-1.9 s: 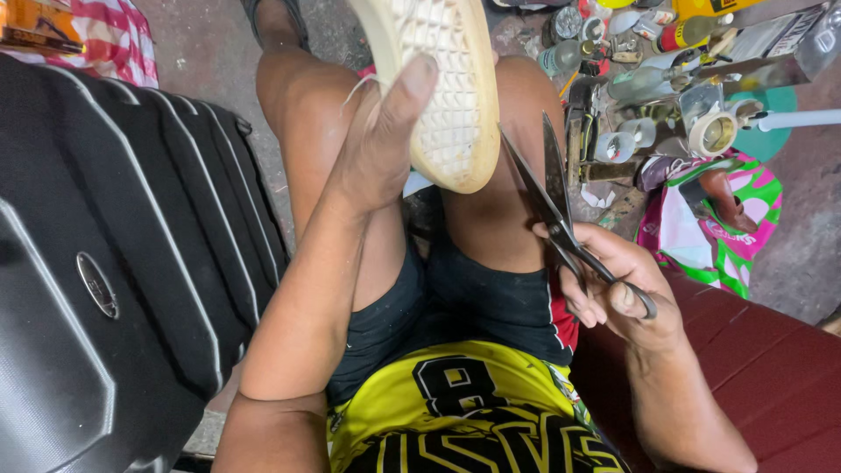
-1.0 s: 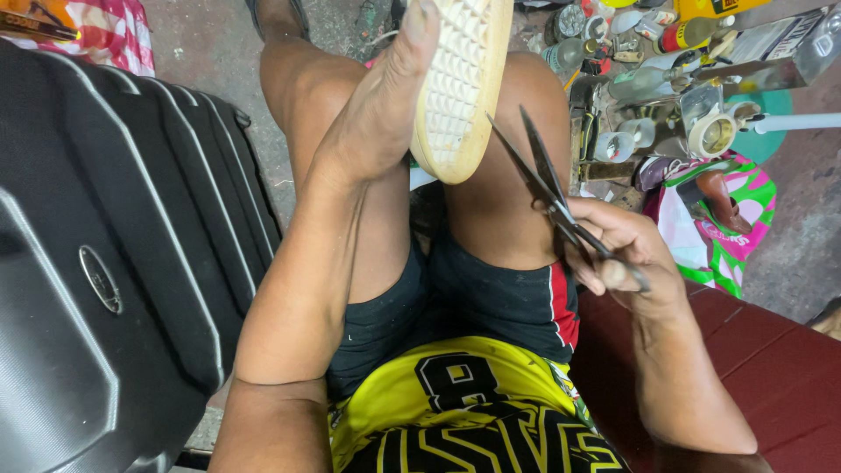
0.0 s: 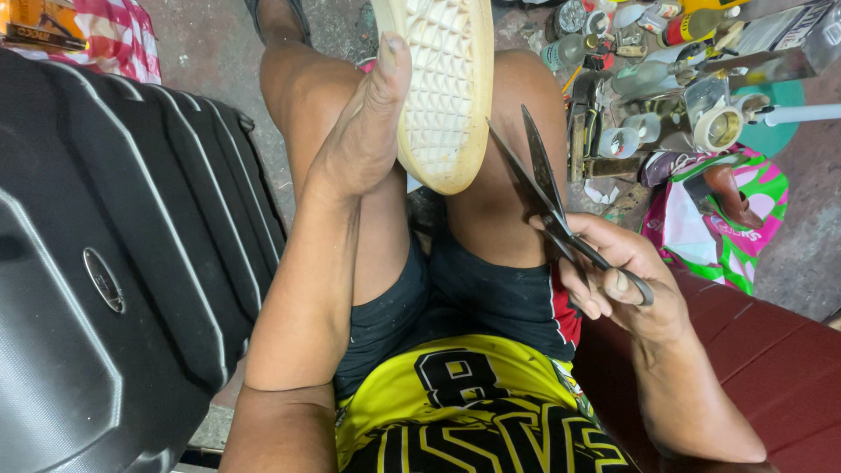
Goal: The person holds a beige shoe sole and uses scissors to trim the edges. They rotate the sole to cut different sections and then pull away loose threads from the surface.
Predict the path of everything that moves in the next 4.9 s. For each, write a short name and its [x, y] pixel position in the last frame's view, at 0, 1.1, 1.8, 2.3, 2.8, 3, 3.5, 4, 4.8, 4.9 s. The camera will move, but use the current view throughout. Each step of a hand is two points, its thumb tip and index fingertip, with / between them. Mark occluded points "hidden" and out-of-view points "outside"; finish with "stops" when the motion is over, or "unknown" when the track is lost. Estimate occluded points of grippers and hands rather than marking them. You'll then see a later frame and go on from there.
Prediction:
black-handled scissors: [556, 223] [554, 221] [535, 207] [554, 216] [561, 215] [553, 209] [557, 199] [558, 217] [557, 212] [551, 214]
left hand: [386, 60]/[427, 9] [403, 61]/[454, 27] [398, 28]/[460, 30] [392, 57]/[443, 14] [390, 59]/[437, 18] [391, 56]/[438, 20] [394, 56]/[443, 19] [391, 71]/[432, 30] [385, 63]/[447, 41] [384, 66]/[449, 45]
right hand: [619, 278]/[541, 223] [611, 274]/[536, 220] [536, 281]/[539, 190] [601, 270]/[541, 212] [637, 261]/[545, 218] [627, 251]/[539, 211] [609, 261]/[539, 193] [630, 265]/[544, 217] [604, 272]/[539, 205] [601, 274]/[537, 207]

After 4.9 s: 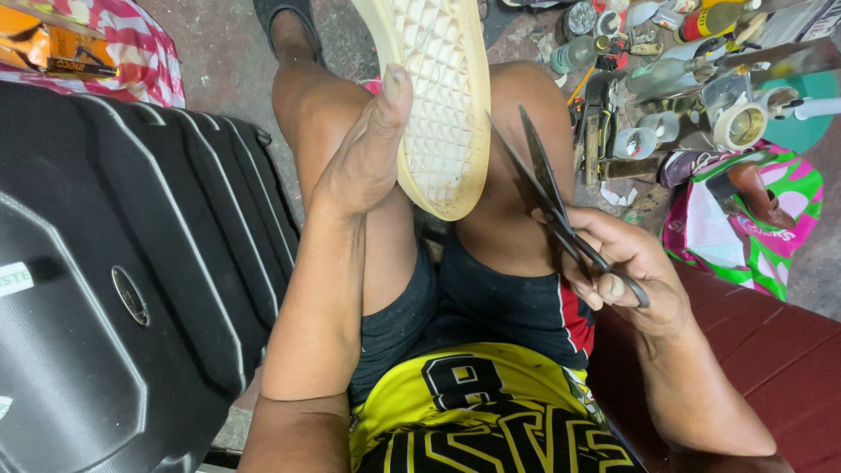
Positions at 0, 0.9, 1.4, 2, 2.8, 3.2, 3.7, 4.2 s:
beige shoe sole: [442, 81] [455, 96] [448, 99] [449, 97] [447, 93] [447, 97] stops
black-handled scissors: [557, 223] [556, 195] [561, 229] [557, 228] [552, 210] [557, 230] [547, 219] [558, 223]
left hand: [386, 86]/[451, 60] [404, 80]/[474, 81] [410, 103]/[468, 85] [399, 49]/[475, 36] [390, 15]/[473, 28] [387, 40]/[470, 38] [388, 35]/[472, 27] [400, 55]/[472, 45]
right hand: [607, 284]/[544, 215] [581, 279]/[561, 175] [621, 294]/[549, 225] [624, 275]/[542, 227] [587, 283]/[544, 197] [610, 286]/[542, 225] [573, 281]/[541, 210] [607, 285]/[540, 213]

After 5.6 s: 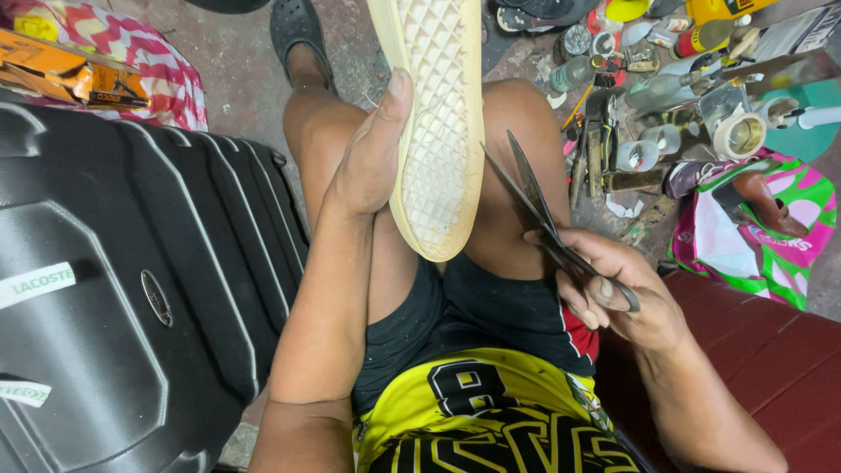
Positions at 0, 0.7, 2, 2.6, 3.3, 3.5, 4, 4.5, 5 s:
beige shoe sole: [440, 105] [428, 83] [374, 111] [421, 96] [519, 87] [530, 87] [520, 95] [482, 97] [478, 91]
black-handled scissors: [548, 238] [525, 217] [616, 178] [606, 180] [577, 249] [576, 247] [586, 248] [553, 215] [570, 240]
left hand: [393, 76]/[461, 72] [387, 70]/[453, 73] [233, 89]/[407, 35] [364, 75]/[448, 68] [518, 22]/[553, 42] [528, 29]/[565, 45] [509, 42]/[549, 58] [449, 28]/[509, 35] [434, 39]/[497, 36]
right hand: [603, 281]/[533, 238] [540, 288]/[528, 212] [680, 239]/[591, 175] [684, 227]/[578, 174] [661, 311]/[551, 253] [668, 300]/[549, 253] [699, 285]/[554, 262] [566, 304]/[543, 212] [621, 305]/[545, 239]

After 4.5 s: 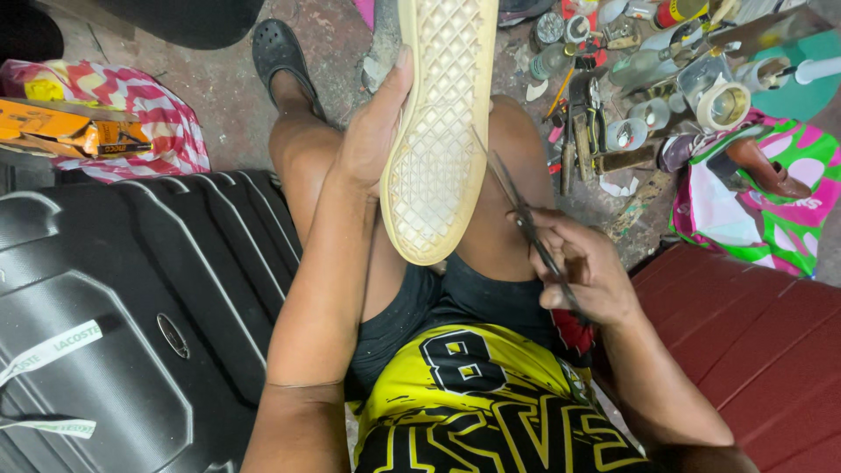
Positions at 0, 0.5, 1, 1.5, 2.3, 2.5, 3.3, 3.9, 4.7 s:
black-handled scissors: [524, 218] [541, 240] [541, 217] [538, 232] [543, 237] [540, 218] [544, 225] [543, 235] [539, 225]
left hand: [403, 58]/[462, 55] [388, 73]/[450, 58] [395, 62]/[469, 64] [392, 81]/[459, 71] [399, 87]/[463, 73] [389, 74]/[453, 60] [393, 82]/[457, 72] stops
right hand: [540, 302]/[519, 214] [585, 301]/[524, 239] [564, 284]/[529, 218] [573, 293]/[528, 229] [606, 287]/[529, 238] [571, 282]/[527, 219] [583, 285]/[527, 221] [590, 284]/[526, 232] [581, 286]/[525, 223]

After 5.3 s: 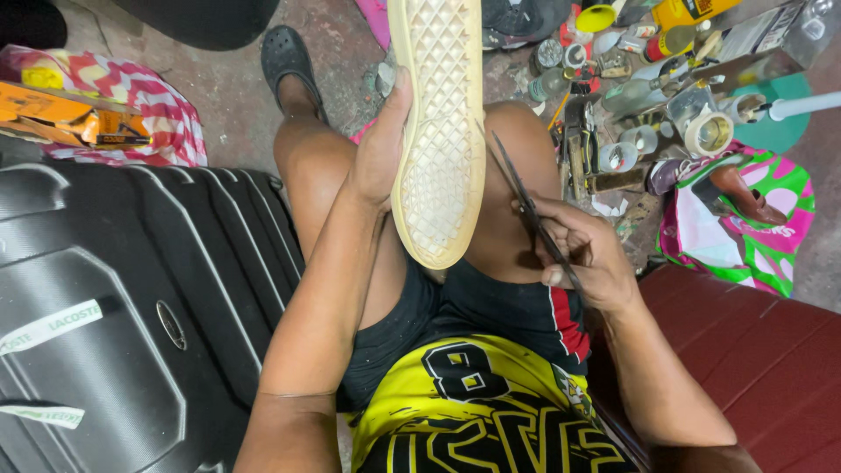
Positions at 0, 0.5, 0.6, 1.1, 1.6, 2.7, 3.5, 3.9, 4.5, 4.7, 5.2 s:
beige shoe sole: [444, 121] [469, 118] [467, 115] [422, 127] [508, 145] [516, 140] [489, 136] [491, 136] [488, 128] [491, 142] [496, 136]
black-handled scissors: [530, 210] [563, 175] [574, 164] [526, 221] [588, 273] [582, 264] [578, 240] [575, 241] [553, 219] [555, 221] [580, 242]
left hand: [400, 75]/[469, 79] [427, 67]/[499, 66] [421, 55]/[507, 72] [359, 65]/[454, 76] [497, 89]/[541, 96] [514, 74]/[553, 84] [459, 42]/[524, 41] [463, 58]/[521, 61] [447, 33]/[529, 61] [469, 44]/[531, 48] [472, 84]/[517, 82]
right hand: [549, 277]/[524, 203] [581, 254]/[545, 168] [611, 240]/[553, 163] [548, 298]/[512, 213] [649, 352]/[561, 270] [676, 326]/[552, 268] [640, 315]/[551, 233] [647, 302]/[550, 242] [549, 295]/[545, 208] [522, 295]/[561, 197] [650, 304]/[555, 242]

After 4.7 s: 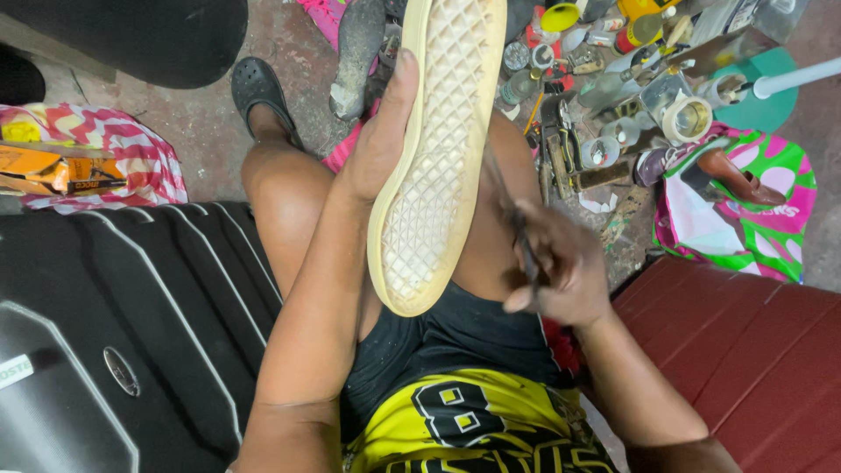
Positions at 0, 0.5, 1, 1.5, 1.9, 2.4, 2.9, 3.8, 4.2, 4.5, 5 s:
beige shoe sole: [442, 152] [446, 146] [443, 148] [439, 150] [441, 148] [432, 153] [435, 152] [424, 148] [434, 155] [433, 155] [434, 180]
black-handled scissors: [518, 226] [541, 246] [551, 237] [545, 217] [540, 242] [520, 218] [537, 233] [533, 223] [526, 228] [532, 233] [522, 220]
left hand: [400, 58]/[471, 54] [409, 97]/[462, 89] [404, 83]/[471, 85] [391, 80]/[460, 69] [404, 91]/[466, 92] [385, 69]/[465, 85] [396, 101]/[456, 100] [373, 84]/[452, 81] [378, 91]/[458, 84] [381, 93]/[459, 102] [405, 90]/[470, 111]
right hand: [491, 305]/[522, 201] [611, 307]/[522, 248] [638, 288]/[528, 242] [598, 284]/[524, 213] [601, 300]/[523, 245] [539, 293]/[509, 210] [601, 297]/[519, 231] [581, 286]/[513, 216] [576, 289]/[511, 224] [613, 280]/[517, 228] [502, 301]/[530, 192]

